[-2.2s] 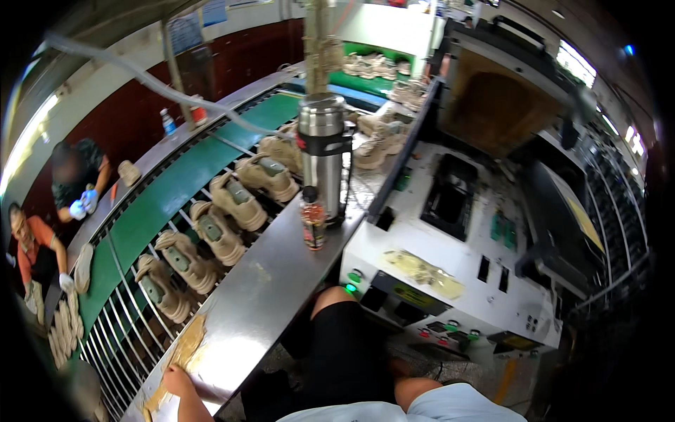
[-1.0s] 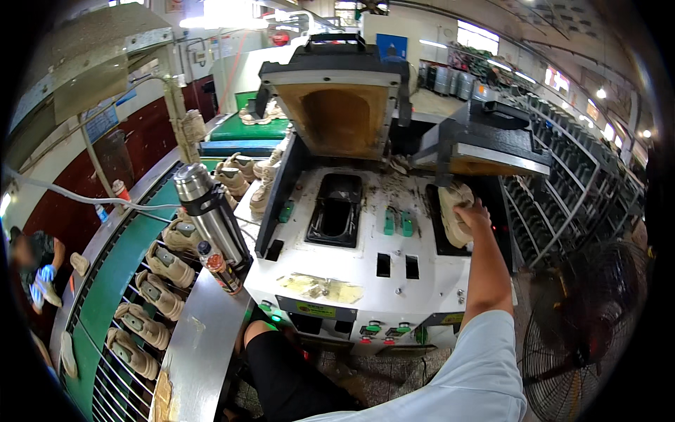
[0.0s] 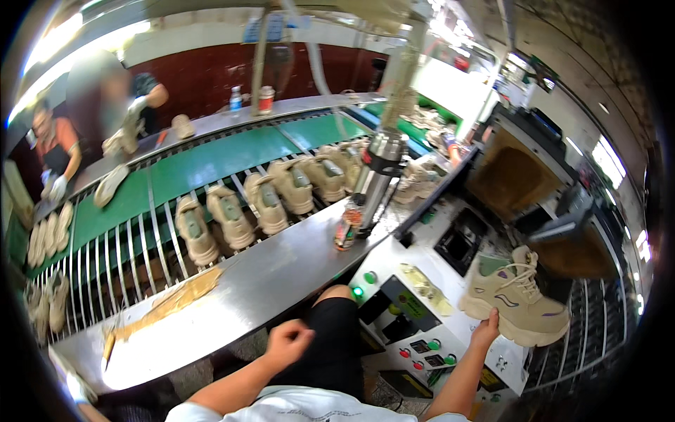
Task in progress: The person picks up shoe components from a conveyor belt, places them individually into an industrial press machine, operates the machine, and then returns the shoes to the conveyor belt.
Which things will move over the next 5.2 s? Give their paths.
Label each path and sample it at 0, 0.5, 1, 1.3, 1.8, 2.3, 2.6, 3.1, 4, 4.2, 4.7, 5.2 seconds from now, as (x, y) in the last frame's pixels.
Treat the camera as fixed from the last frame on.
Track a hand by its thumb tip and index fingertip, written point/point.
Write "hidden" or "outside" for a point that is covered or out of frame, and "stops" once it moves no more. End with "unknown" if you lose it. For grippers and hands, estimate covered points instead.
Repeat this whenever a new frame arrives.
beige sneaker on green last: (514, 306) (180, 305) (163, 306) (166, 265) (171, 239) (179, 240) stops
beige sneaker on green last: hidden hidden hidden hidden hidden hidden hidden hidden (85, 284) (85, 284) (90, 275) (86, 270)
left hand: (304, 331)/(301, 333) (170, 340)/(167, 316) (173, 333)/(149, 320) (173, 274)/(151, 270) (182, 258)/(158, 251) (146, 328)/(138, 328) (146, 324)/(142, 325) (142, 324)/(142, 328) (143, 331)/(137, 333) (134, 326)/(126, 327) (99, 314)/(83, 290) (95, 294)/(80, 276)
right hand: (489, 311)/(494, 303) (212, 339)/(204, 323) (324, 263)/(324, 256) (367, 258)/(366, 251) (361, 264)/(359, 257) (353, 268)/(352, 259) (357, 269)/(357, 259) (356, 270)/(355, 260) (355, 270)/(354, 259) (359, 268)/(357, 257) (376, 265)/(374, 257) (371, 266)/(372, 260)

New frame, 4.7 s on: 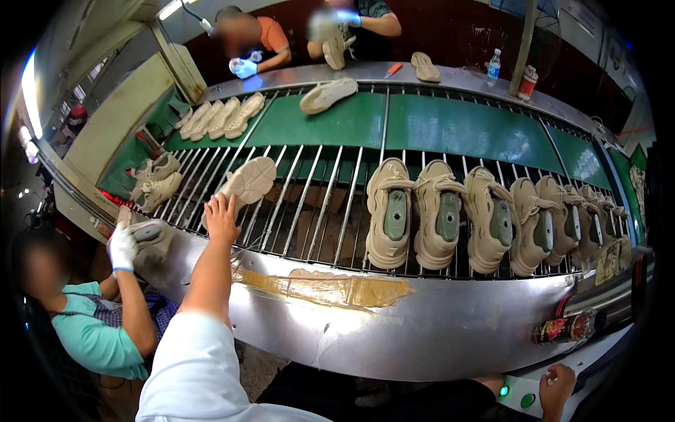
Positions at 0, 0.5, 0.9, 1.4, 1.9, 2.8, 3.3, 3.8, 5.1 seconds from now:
beige sneaker on green last: (244, 187) (241, 180) (276, 279) outside hidden hidden hidden hidden hidden
left hand: (233, 226)/(228, 195) (241, 208)/(231, 180) (236, 275)/(257, 272) outside outside outside outside outside (281, 294)/(299, 291)
right hand: (546, 379)/(553, 372) (543, 378)/(549, 374) (493, 400)/(505, 394) unknown

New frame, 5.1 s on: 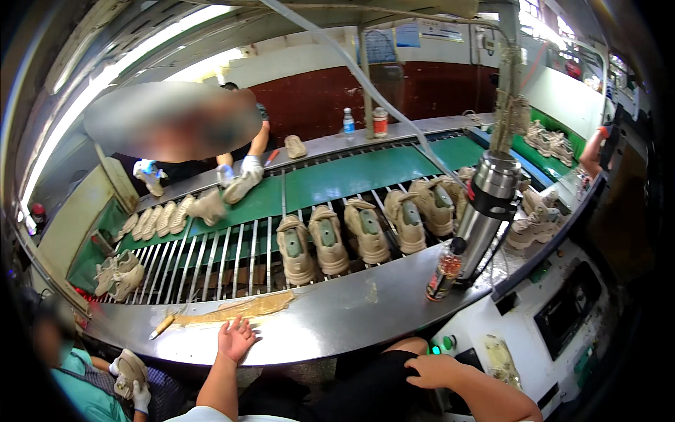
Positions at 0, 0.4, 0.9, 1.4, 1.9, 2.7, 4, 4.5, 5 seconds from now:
beige sneaker on green last: (207, 207) (207, 207) (207, 207) (178, 251) (193, 247) (187, 264) (582, 305) (581, 308) (583, 289)
left hand: (227, 321)/(238, 316) (230, 322)/(243, 317) (177, 295)/(182, 293) (177, 265)/(159, 265) (208, 270)/(190, 253) (176, 284)/(187, 278) (302, 342)/(299, 346) (310, 356)/(307, 358) (310, 330)/(308, 325)
right hand: (409, 380)/(408, 368) (412, 385)/(413, 369) (403, 370)/(406, 367) (381, 367)/(383, 367) (381, 368)/(381, 370) (379, 369)/(382, 366) (593, 286)/(616, 284) (577, 291)/(597, 290) (553, 300)/(578, 285)

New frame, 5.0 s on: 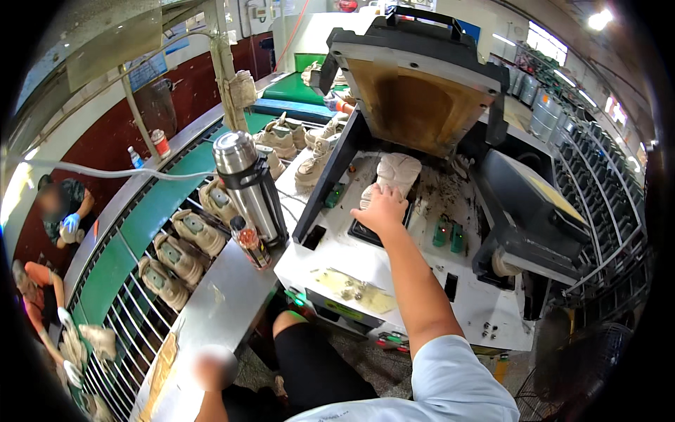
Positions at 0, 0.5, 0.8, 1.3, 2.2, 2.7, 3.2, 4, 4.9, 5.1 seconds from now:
beige sneaker on green last: (504, 265) (504, 265) (504, 265) (504, 265) (504, 265) (504, 265) (504, 265) (507, 226) (365, 314) (194, 359)
beige sneaker on green last: (390, 185) (396, 184) (389, 185) (375, 188) (386, 194) (394, 195) (384, 209) (384, 209) hidden hidden
left hand: (212, 361)/(208, 358) (210, 356)/(206, 353) (212, 363)/(210, 363) (214, 366)/(215, 369) (217, 359)/(215, 365) (217, 357)/(214, 362) (255, 320)/(255, 316) (230, 331)/(235, 327) (297, 408)/(285, 368) (194, 407)/(202, 369)
right hand: (361, 212)/(381, 185) (366, 217)/(372, 190) (368, 220)/(374, 193) (376, 216)/(380, 192) (374, 202)/(387, 180) (371, 202)/(390, 185) (462, 231)/(468, 222) (497, 237)/(519, 233) (386, 337)/(371, 309) (228, 382)/(217, 356)

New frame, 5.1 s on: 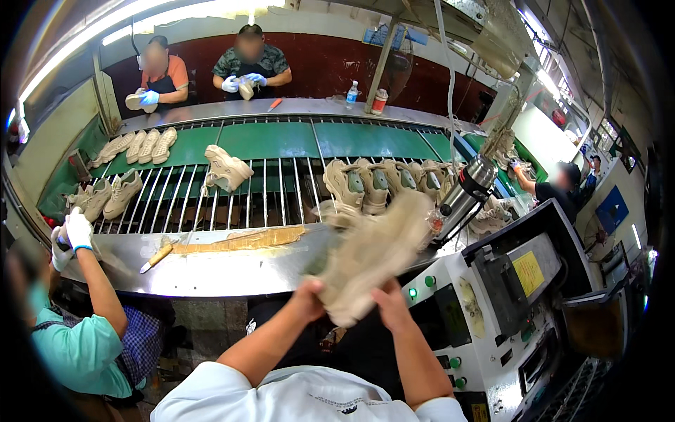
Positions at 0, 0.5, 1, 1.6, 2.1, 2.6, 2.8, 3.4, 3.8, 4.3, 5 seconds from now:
beige sneaker on green last: (369, 256) (272, 219) (287, 189) (307, 189) stops
beige sneaker on green last: (227, 170) (227, 170) (227, 170) (227, 175) (231, 163) (240, 204) (273, 244) (477, 351) (562, 362) (545, 356) (548, 358)
left hand: (320, 286)/(346, 268) (265, 222)/(262, 216) (296, 202)/(275, 189) (216, 192)/(221, 194) (222, 171)/(222, 170) (223, 221)/(219, 220) (250, 264)/(247, 258) (350, 295)/(350, 297) (316, 263)/(316, 265) (313, 262)/(313, 264) (428, 370)/(424, 369)
right hand: (370, 292)/(372, 270) (370, 323)/(368, 317) (345, 290)/(345, 288) (302, 252)/(305, 252) (298, 251)/(302, 253) (295, 249)/(300, 250) (303, 245)/(291, 244) (475, 370)/(464, 348) (564, 362)/(580, 362) (548, 350)/(561, 351) (503, 420)/outside

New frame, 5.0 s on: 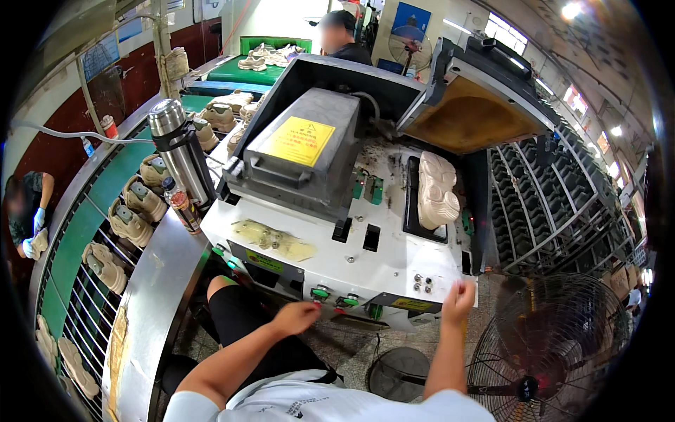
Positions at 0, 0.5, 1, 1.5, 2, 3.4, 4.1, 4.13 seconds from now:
beige sneaker on green last: hidden (315, 150) (315, 150) (315, 150) (320, 142) (116, 313) (105, 282) (105, 282)
beige sneaker on green last: (78, 367) (78, 367) (78, 367) (78, 367) (78, 367) (78, 367) (71, 355) (71, 355)
left hand: (318, 315)/(317, 314) (323, 308)/(322, 307) (361, 310)/(365, 307) (189, 317)/(190, 313) (163, 359)/(164, 357) (113, 318)/(104, 319) (101, 364)/(88, 357) (101, 367)/(89, 359)
right hand: (456, 284)/(458, 288) (432, 322)/(423, 329) (462, 311)/(454, 314) (274, 239)/(277, 230) (301, 149)/(332, 137) (182, 340)/(183, 335) (161, 328)/(164, 326) (161, 329)/(165, 326)

